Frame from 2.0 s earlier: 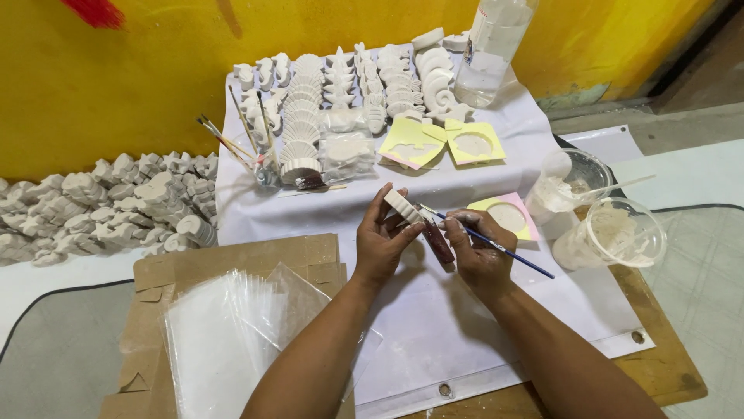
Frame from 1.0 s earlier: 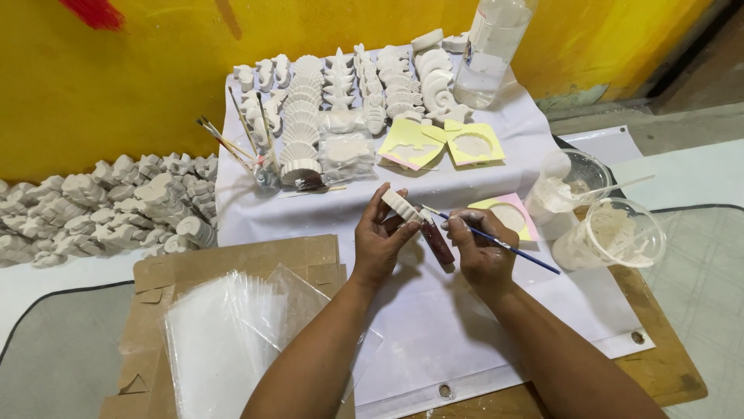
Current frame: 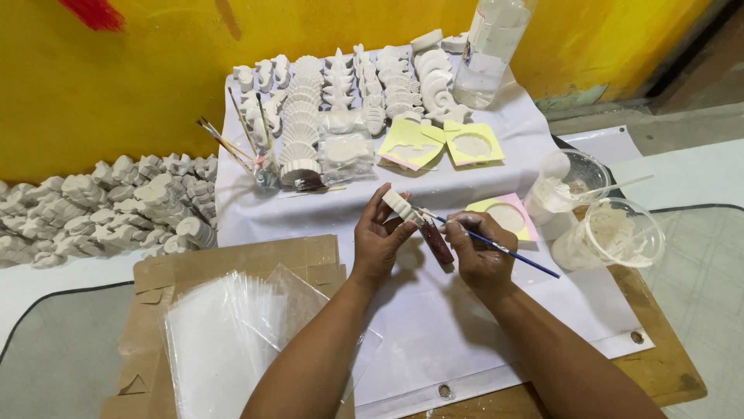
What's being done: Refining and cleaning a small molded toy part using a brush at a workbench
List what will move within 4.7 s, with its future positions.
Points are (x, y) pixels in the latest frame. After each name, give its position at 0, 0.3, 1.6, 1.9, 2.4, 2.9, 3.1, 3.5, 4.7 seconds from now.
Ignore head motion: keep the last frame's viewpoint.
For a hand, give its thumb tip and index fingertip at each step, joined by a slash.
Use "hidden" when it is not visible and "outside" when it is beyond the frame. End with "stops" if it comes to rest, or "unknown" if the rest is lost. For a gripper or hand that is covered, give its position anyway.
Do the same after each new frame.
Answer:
blue-handled paintbrush: (489, 242) (489, 243) (486, 241) (481, 243) (481, 249) (479, 248) (483, 247) (468, 263) (472, 259)
left hand: (417, 225)/(388, 185) (414, 224)/(389, 187) (405, 216)/(387, 184) (400, 214)/(386, 185) (395, 212)/(387, 184) stops
right hand: (453, 222)/(452, 224) (455, 222)/(455, 221) (454, 218)/(453, 218) (451, 222)/(450, 220) (440, 231)/(444, 232) (440, 230)/(443, 231) (450, 225)/(454, 228) (428, 243)/(433, 247) (433, 237)/(437, 241)

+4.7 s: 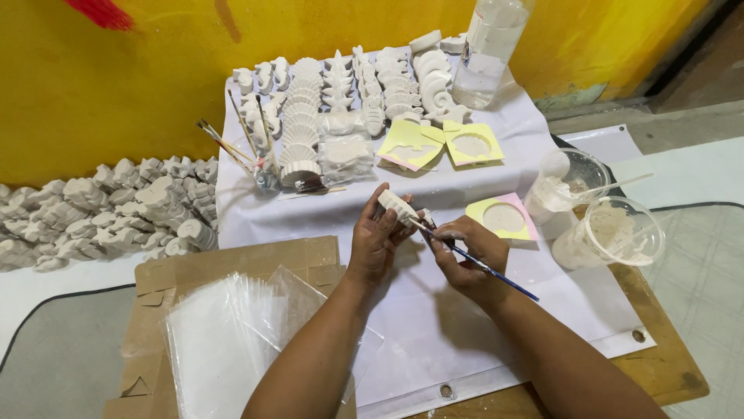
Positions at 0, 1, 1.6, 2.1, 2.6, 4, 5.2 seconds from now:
left hand: (394, 211)/(386, 185) (396, 213)/(389, 189) (387, 209)/(393, 193) (389, 211)/(394, 198) (393, 212)/(391, 196) stops

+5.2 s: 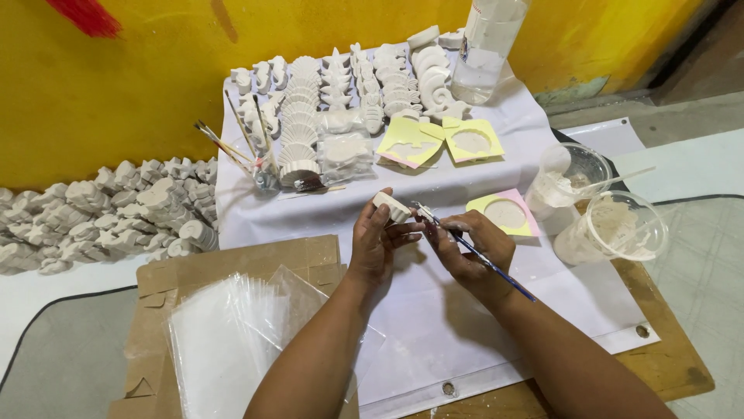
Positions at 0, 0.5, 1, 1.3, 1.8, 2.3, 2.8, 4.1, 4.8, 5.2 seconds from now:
blue-handled paintbrush: (473, 251) (470, 259) (474, 260) (477, 255) (473, 265) (471, 265) (476, 256) (476, 224) (472, 221) (477, 218)
left hand: (383, 206)/(389, 191) (374, 203)/(400, 194) (383, 207)/(412, 199) (381, 206)/(416, 202) (386, 208)/(410, 200) (393, 212)/(401, 188) (376, 205)/(409, 198) (376, 207)/(415, 223) stops
right hand: (439, 226)/(443, 230) (430, 238)/(437, 241) (431, 237)/(438, 242) (440, 231)/(444, 235) (432, 242)/(439, 246) (429, 242)/(436, 246) (435, 234)/(441, 237) (442, 214)/(438, 222) (440, 212)/(441, 227) (447, 207)/(448, 222)

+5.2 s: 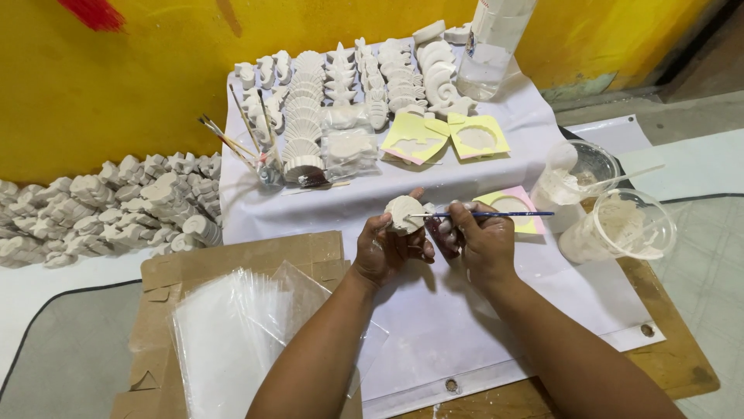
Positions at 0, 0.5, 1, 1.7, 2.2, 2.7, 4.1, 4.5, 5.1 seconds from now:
left hand: (381, 208)/(417, 222) (382, 209)/(420, 222) (384, 211)/(421, 222) (383, 210)/(418, 222) (385, 211)/(427, 213) (382, 211)/(422, 218) (374, 206)/(417, 218) (372, 211)/(423, 199) (368, 207)/(420, 208)

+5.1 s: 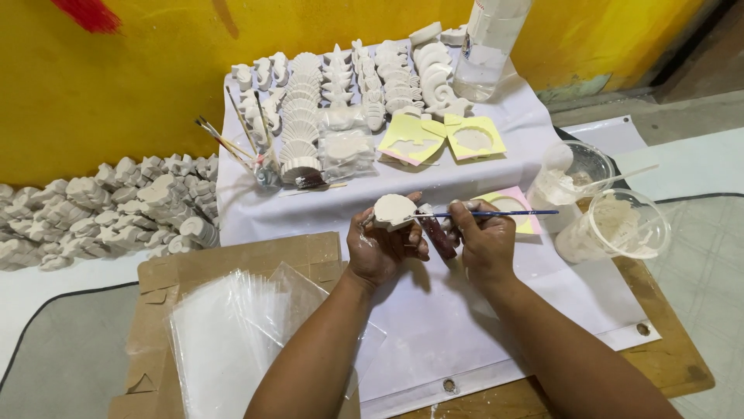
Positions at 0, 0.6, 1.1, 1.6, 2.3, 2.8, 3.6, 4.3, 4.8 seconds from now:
white plaster seashell piece: (394, 212) (396, 213) (388, 209) (385, 211) (401, 216) (407, 217) (385, 212) (402, 199) (411, 192)
blue-handled paintbrush: (486, 213) (494, 206) (493, 194) (463, 220) (437, 195) stops
left hand: (365, 208)/(416, 209) (367, 211)/(417, 198) (363, 209)/(409, 201) (405, 223)/(375, 191) (426, 228)/(383, 194) (415, 233)/(387, 197) (412, 226)/(363, 191) (392, 224)/(345, 189) (380, 204)/(388, 214)
right hand: (449, 204)/(451, 217) (468, 189)/(465, 204) (473, 183)/(466, 215) (458, 231)/(478, 234) (447, 211)/(465, 235) (410, 233)/(425, 199) (387, 248)/(411, 194) (392, 219)/(416, 169) (401, 227)/(408, 167)

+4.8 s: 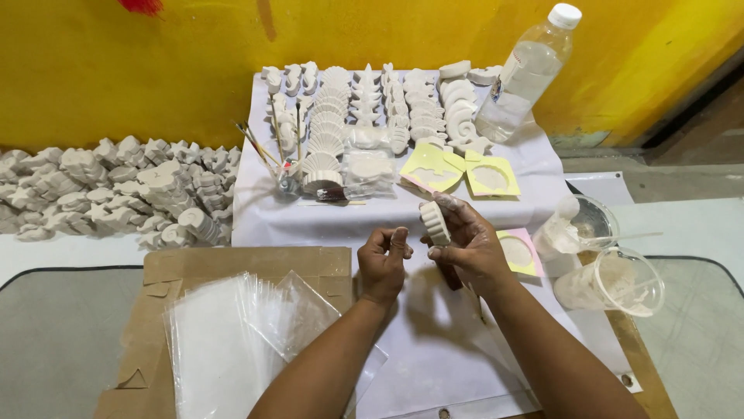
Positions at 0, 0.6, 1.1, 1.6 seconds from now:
white plaster seashell piece: (435, 223) (422, 237) (400, 260) (416, 249)
left hand: (401, 229)/(406, 239) (358, 231)/(393, 213) (355, 227)/(377, 208) (349, 228)/(380, 203)
right hand: (422, 256)/(435, 198) (413, 260)/(417, 217) (413, 270)/(396, 246) (417, 271)/(412, 232)

